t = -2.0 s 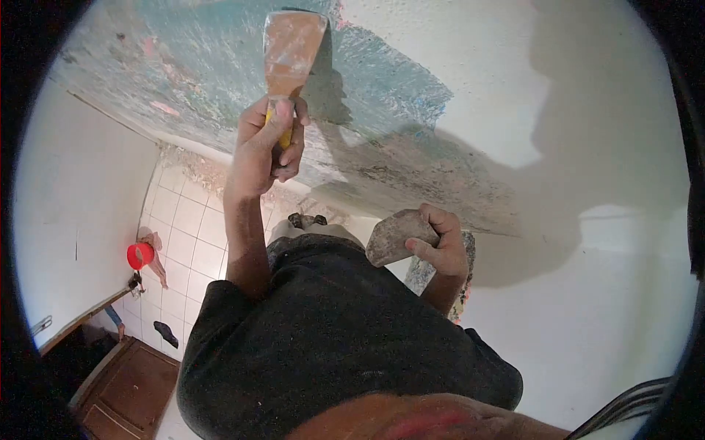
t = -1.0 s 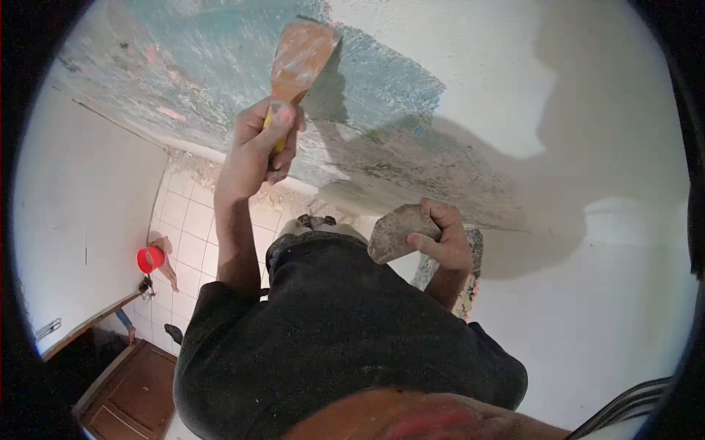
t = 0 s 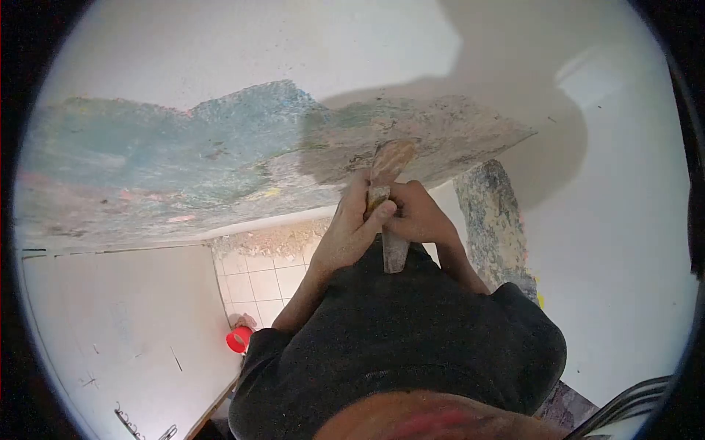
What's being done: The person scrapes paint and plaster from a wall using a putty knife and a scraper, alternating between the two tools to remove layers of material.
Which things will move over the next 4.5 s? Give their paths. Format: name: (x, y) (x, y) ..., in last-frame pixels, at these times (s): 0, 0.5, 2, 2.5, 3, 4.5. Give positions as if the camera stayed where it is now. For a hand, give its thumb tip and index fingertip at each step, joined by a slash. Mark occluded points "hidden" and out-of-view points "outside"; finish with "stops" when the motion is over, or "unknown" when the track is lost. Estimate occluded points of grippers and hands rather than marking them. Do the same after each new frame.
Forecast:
putty knife with yellow handle: (387, 173) (440, 146) (411, 142) (410, 142) (416, 140) (429, 124)
flat gray scraper piece: (394, 249) (382, 226) (327, 205) (327, 210) (326, 206) (326, 197)
left hand: (391, 202)/(382, 175) (387, 236)/(377, 217) (336, 213)/(320, 199) (332, 217)/(320, 201) (330, 215)/(324, 196) (330, 204)/(328, 194)
right hand: (374, 214)/(371, 200) (401, 180)/(399, 168) (395, 174)/(394, 174) (397, 173)/(396, 173) (409, 179)/(400, 156) (435, 169)/(423, 143)

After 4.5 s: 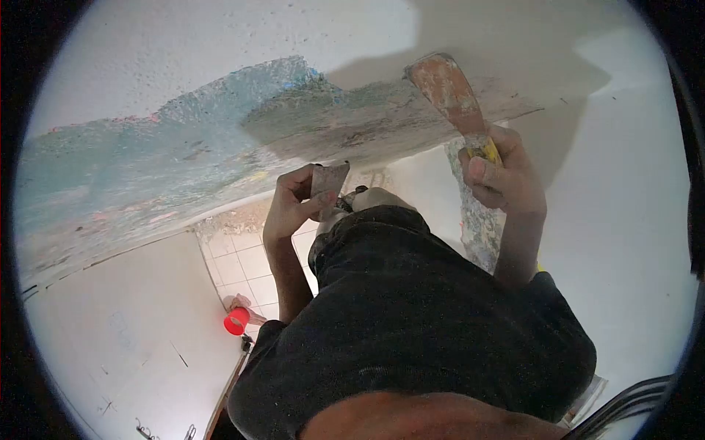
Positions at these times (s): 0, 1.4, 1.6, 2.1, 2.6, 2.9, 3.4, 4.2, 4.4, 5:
putty knife with yellow handle: (462, 110) (452, 113) (452, 118) (438, 122) (453, 128) (451, 133) (427, 139) (445, 114) (453, 127) (457, 135)
flat gray scraper piece: (328, 185) (325, 191) (338, 189) (352, 196) (364, 207) (358, 207) (354, 210) (336, 197) (339, 202) (346, 208)
left hand: (334, 193)/(330, 181) (330, 202)/(327, 191) (342, 200)/(339, 187) (357, 210)/(352, 198) (368, 220)/(363, 209) (363, 221)/(357, 211) (358, 220)/(357, 207) (341, 208)/(339, 196) (343, 212)/(341, 200) (349, 218)/(347, 206)
right hand: (471, 165)/(451, 130) (459, 165)/(443, 125) (459, 165)/(441, 131) (449, 168)/(432, 158) (460, 168)/(447, 168) (468, 170)/(438, 148) (443, 181)/(426, 144) (438, 136)/(452, 118) (430, 157)/(454, 125) (458, 182)/(447, 139)

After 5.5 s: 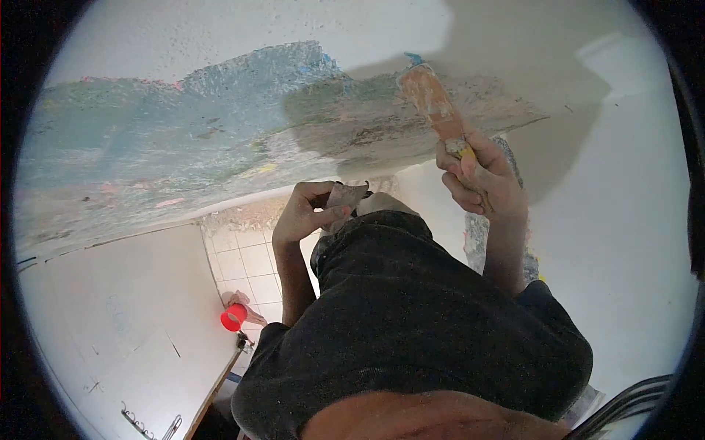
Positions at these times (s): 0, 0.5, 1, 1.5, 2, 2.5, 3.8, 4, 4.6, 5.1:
flat gray scraper piece: (346, 200) (348, 193) (349, 191) (352, 195) (355, 195) stops
left hand: (346, 212)/(347, 199) (349, 205)/(349, 195) (353, 201)/(351, 193) (356, 206)/(351, 199) (359, 206)/(354, 198) (360, 210)/(355, 202) (356, 211)/(352, 203) (359, 210)/(354, 202) stops
right hand: (463, 160)/(443, 114) (458, 149)/(440, 131) (465, 146)/(442, 127) (454, 148)/(438, 134) (453, 150)/(438, 135) (452, 150)/(433, 124) (452, 153)/(436, 134) (457, 148)/(439, 125) (451, 150)/(433, 125) (442, 149)/(425, 128)

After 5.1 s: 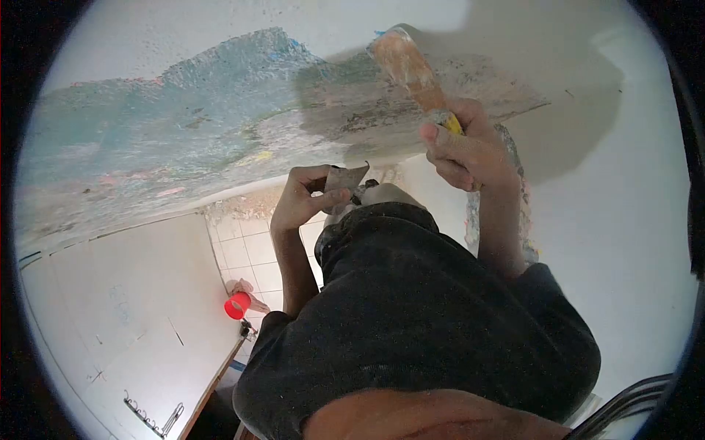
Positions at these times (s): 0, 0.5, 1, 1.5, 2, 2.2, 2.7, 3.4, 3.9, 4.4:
putty knife with yellow handle: (424, 88) (415, 93) (408, 96) (404, 97) (400, 96) (394, 98) (397, 99) (399, 98) (405, 97) (405, 99)
left hand: (348, 191)/(345, 186) (352, 198)/(351, 187) (354, 198)/(351, 189) (351, 205)/(352, 191) (352, 203)/(350, 189) (346, 206)/(346, 192) (343, 200)/(342, 189) stops
right hand: (421, 130)/(408, 109) (415, 131)/(401, 108) (406, 133)/(391, 113) (397, 135)/(387, 116) (392, 138)/(381, 116) (389, 138)/(380, 114) (387, 138)/(377, 119) (387, 136)/(383, 120) (395, 136)/(391, 120) (387, 135)/(386, 131)

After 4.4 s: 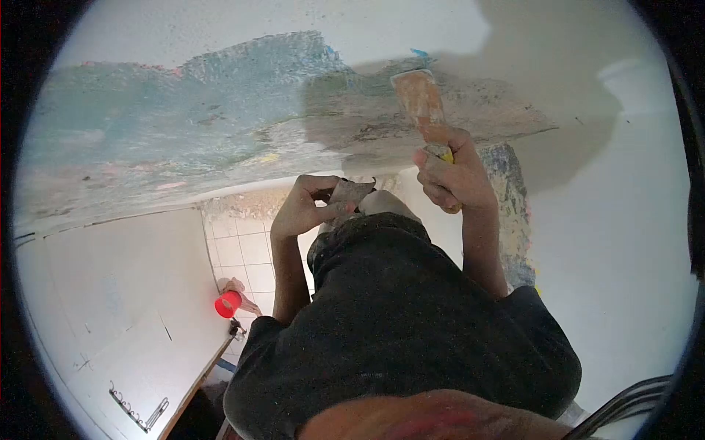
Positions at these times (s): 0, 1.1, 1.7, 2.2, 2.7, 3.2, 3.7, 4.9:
putty knife with yellow handle: (427, 118) (406, 126) (393, 121) (404, 120) (401, 114) (396, 117) (394, 114) (379, 118)
flat gray scraper piece: (349, 196) (346, 200) (340, 200) (341, 201) (335, 200) (327, 191) (335, 194) (326, 193)
left hand: (352, 207)/(352, 194) (347, 209)/(348, 196) (342, 211)/(341, 201) (342, 211)/(342, 199) (338, 208)/(338, 196) (330, 204)/(329, 194) (337, 208)/(338, 193) (327, 204)/(327, 192)
right hand: (407, 153)/(405, 148) (383, 156)/(376, 145) (375, 154)/(367, 140) (381, 151)/(371, 138) (377, 147)/(366, 132) (375, 152)/(365, 136) (376, 149)/(366, 134) (362, 149)/(348, 140)

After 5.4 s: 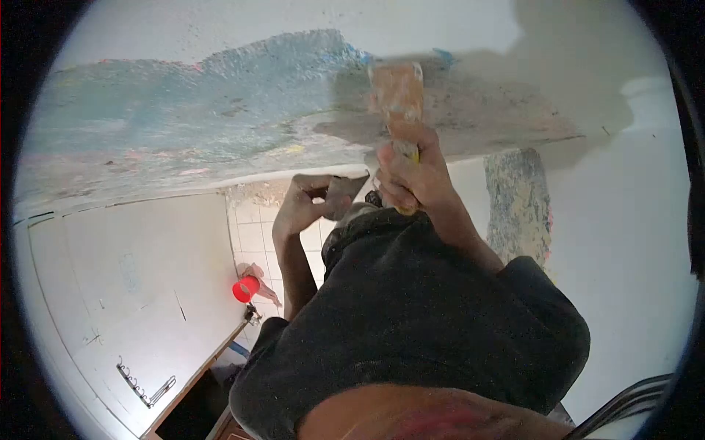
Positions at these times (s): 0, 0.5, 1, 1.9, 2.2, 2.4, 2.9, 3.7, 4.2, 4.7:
putty knife with yellow handle: (401, 118) (394, 115) (387, 108) (383, 106) (375, 106) (379, 100) (381, 98) (381, 102) (380, 98) (366, 98)
flat gray scraper piece: (344, 192) (342, 193) (339, 201) (333, 207) (331, 207) (332, 207) (331, 205) (333, 203) (334, 199) (329, 193)
left hand: (345, 201)/(342, 195) (344, 201)/(344, 192) (343, 210)/(344, 199) (337, 213)/(334, 209) (334, 214)/(332, 211) (334, 213)/(333, 208) (334, 213)/(333, 204) (336, 211)/(331, 207) (336, 208)/(333, 205) (331, 205)/(331, 194)
right hand: (380, 145)/(370, 138) (369, 144)/(356, 116) (361, 140)/(346, 123) (360, 136)/(343, 122) (355, 141)/(341, 110) (354, 135)/(342, 124) (366, 137)/(354, 112) (363, 134)/(348, 99) (363, 134)/(346, 78) (347, 136)/(333, 74)

